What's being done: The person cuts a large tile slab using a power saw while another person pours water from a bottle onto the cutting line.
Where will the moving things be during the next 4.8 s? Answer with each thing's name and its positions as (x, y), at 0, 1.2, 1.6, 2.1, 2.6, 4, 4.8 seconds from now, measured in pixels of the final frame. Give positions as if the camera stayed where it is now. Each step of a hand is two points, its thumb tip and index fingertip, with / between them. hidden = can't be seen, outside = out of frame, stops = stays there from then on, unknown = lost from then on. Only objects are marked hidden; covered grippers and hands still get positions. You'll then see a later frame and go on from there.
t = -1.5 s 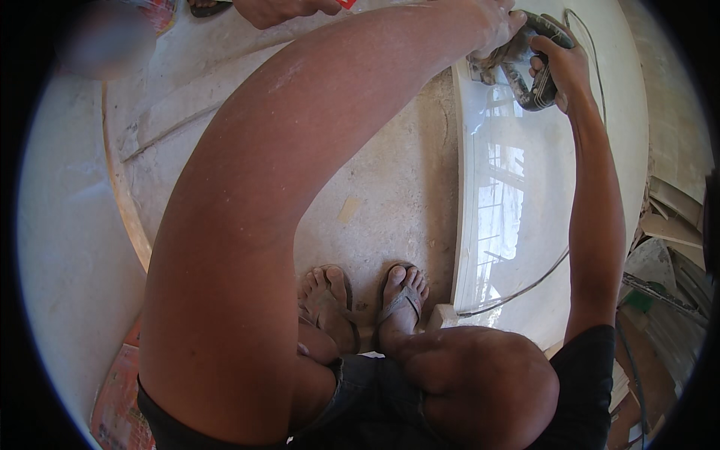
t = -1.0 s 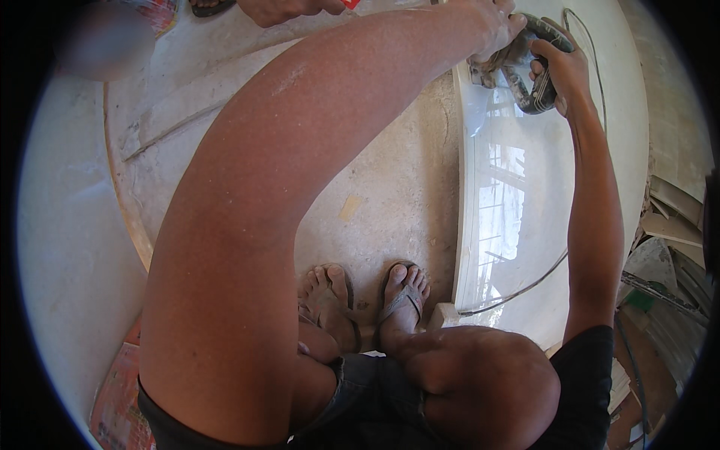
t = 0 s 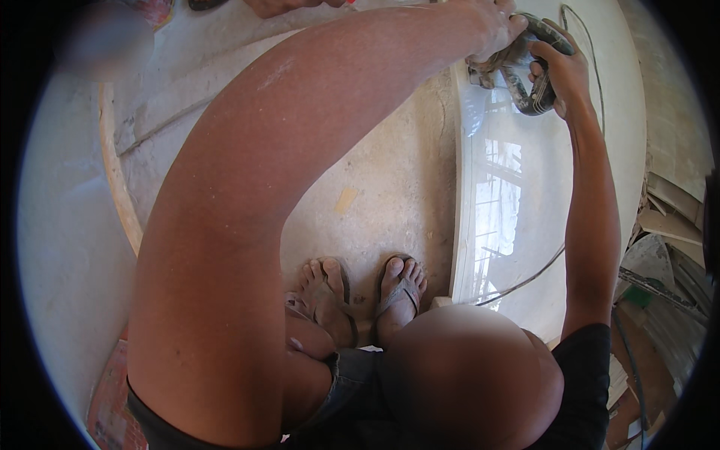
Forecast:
handheld power saw: (521, 64) (523, 72) (523, 77) (525, 81) (525, 85) (524, 98) (525, 107)
left hand: (485, 42)/(504, 20) (493, 51)/(506, 27) (492, 54)/(507, 30) (496, 57)/(507, 36) (493, 66)/(516, 43) (486, 94)/(519, 58) (484, 102)/(520, 67)

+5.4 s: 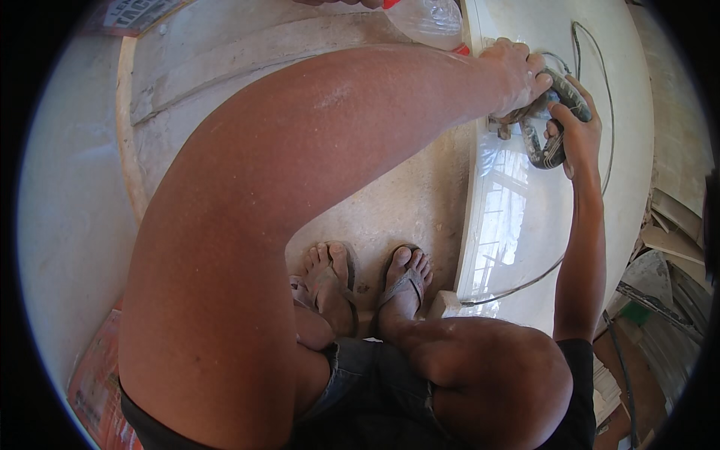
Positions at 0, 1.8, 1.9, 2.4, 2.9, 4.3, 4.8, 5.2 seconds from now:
handheld power saw: (538, 115) (536, 134) (537, 135) (537, 140) (537, 145) (536, 156) (535, 160) (534, 165)
left hand: (500, 110)/(534, 79) (501, 127)/(538, 97) (501, 129)/(538, 99) (500, 135)/(539, 103) (501, 138)/(538, 107) (504, 149)/(536, 122) (502, 155)/(532, 126) (501, 148)/(532, 129)
right hand: (552, 106)/(560, 81) (551, 126)/(561, 99) (550, 128)/(560, 100) (551, 133)/(561, 105) (551, 138)/(561, 110) (550, 154)/(559, 125) (549, 160)/(560, 129) (549, 163)/(560, 133)

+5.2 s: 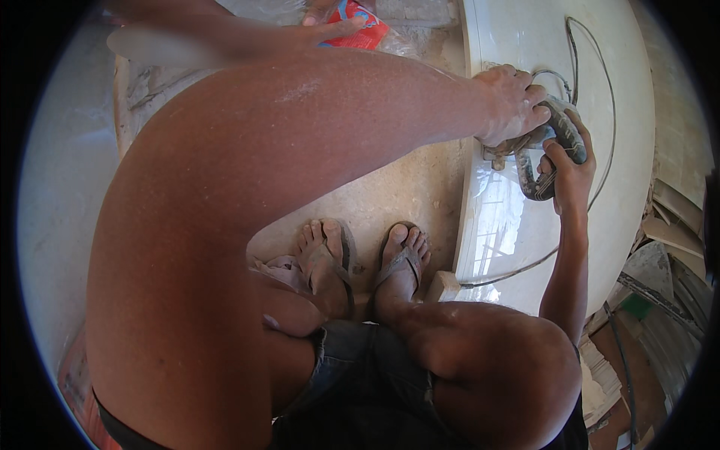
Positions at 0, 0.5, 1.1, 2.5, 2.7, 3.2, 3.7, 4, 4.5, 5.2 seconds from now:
handheld power saw: (533, 145) (534, 149) (533, 155) (532, 165) (532, 167) (529, 170) (531, 176) stops
left hand: (499, 127)/(532, 109) (497, 144)/(530, 116) (498, 139)/(529, 120) (501, 158)/(530, 134) (501, 157)/(529, 137) (498, 159)/(526, 140) (501, 165)/(529, 148) (503, 166)/(528, 151) (507, 169)/(529, 154) (486, 174)/(519, 142)
right hand: (549, 144)/(561, 114) (549, 148)/(558, 119) (547, 155)/(559, 124) (545, 169)/(558, 138) (545, 171)/(558, 141) (541, 174)/(555, 144) (544, 181)/(557, 151) (542, 184)/(557, 154) (543, 187)/(558, 158) (507, 253)/(537, 242)

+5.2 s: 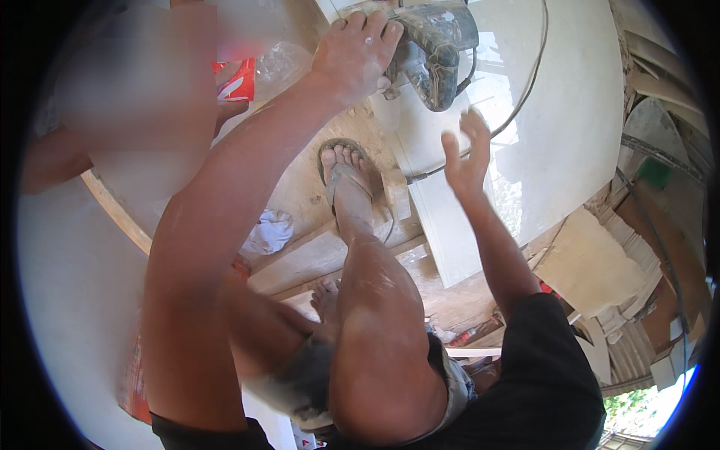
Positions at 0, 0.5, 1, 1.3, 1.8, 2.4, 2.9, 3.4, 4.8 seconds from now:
handheld power saw: (425, 51) (435, 51) (444, 48) (441, 58) (425, 62) (417, 49) (423, 52) (425, 60) (434, 68)
black power cord: (520, 103) (503, 144) (544, 127) stops
small beige block: (396, 191) (436, 232) hidden hidden hidden hidden hidden hidden hidden
left hand: (377, 69)/(390, 25) (387, 69)/(401, 14) (393, 68)/(407, 1) (392, 72)/(394, 19) (378, 49)/(383, 19) (359, 41)/(363, 10) (370, 44)/(368, 10) (373, 50)/(372, 13) (381, 62)/(389, 16)
right hand: (440, 133)/(470, 111) (431, 240)/(445, 228) (551, 283)/(560, 279) (511, 191)/(526, 168) (411, 45)/(428, 8) (405, 29)/(408, 10) (422, 36)/(417, 26) (423, 46)/(419, 35) (426, 56)/(433, 25)

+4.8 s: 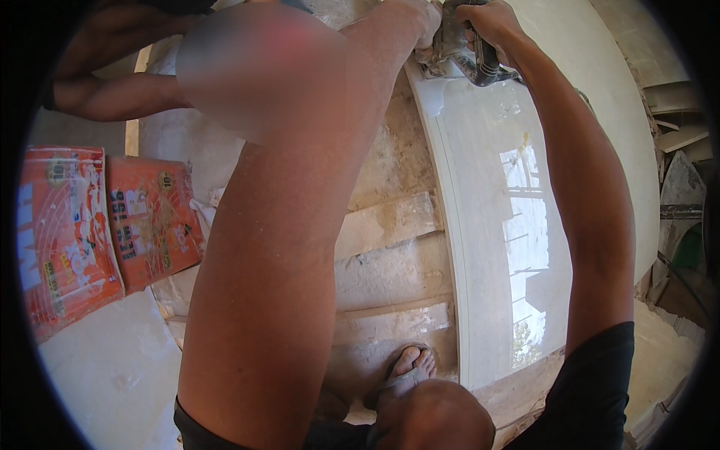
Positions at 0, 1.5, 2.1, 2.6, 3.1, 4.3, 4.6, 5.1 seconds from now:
handheld power saw: (467, 45) (468, 58) (473, 64) (474, 69) (478, 72) (481, 86) (483, 88) (486, 95)
left hand: (418, 36)/(426, 5) (421, 47)/(430, 18) (426, 51)/(435, 21) (426, 56)/(435, 27) (431, 59)/(437, 31) (438, 72)/(442, 45) (441, 78)/(447, 46) (445, 79)/(449, 53)
right hand: (454, 10)/outside (465, 26)/(468, 8) (469, 31)/(471, 13) (471, 37)/(475, 19) (475, 43)/(479, 22) (482, 58)/(483, 36) (484, 62)/(485, 38) (487, 67)/(488, 42)

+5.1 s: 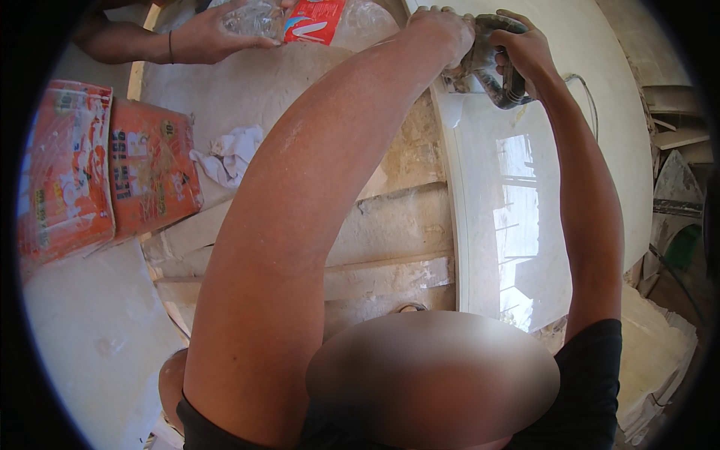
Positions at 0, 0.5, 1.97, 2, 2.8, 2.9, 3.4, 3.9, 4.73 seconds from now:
handheld power saw: (489, 62) (492, 65) (499, 80) (499, 81) (503, 89) (504, 90) (505, 95) (508, 101) (509, 109)
left hand: (452, 44)/(457, 23) (456, 45)/(459, 26) (469, 53)/(465, 37) (468, 53)/(464, 36) (465, 75)/(471, 46) (465, 75)/(471, 45) (475, 69)/(471, 49) (469, 83)/(475, 55) (468, 115)/(481, 83)
right hand: (492, 36)/(494, 17) (496, 41)/(498, 21) (503, 57)/(506, 33) (503, 57)/(505, 33) (508, 69)/(510, 42) (509, 70)/(511, 42) (510, 75)/(513, 49) (513, 81)/(515, 54) (515, 93)/(518, 66)

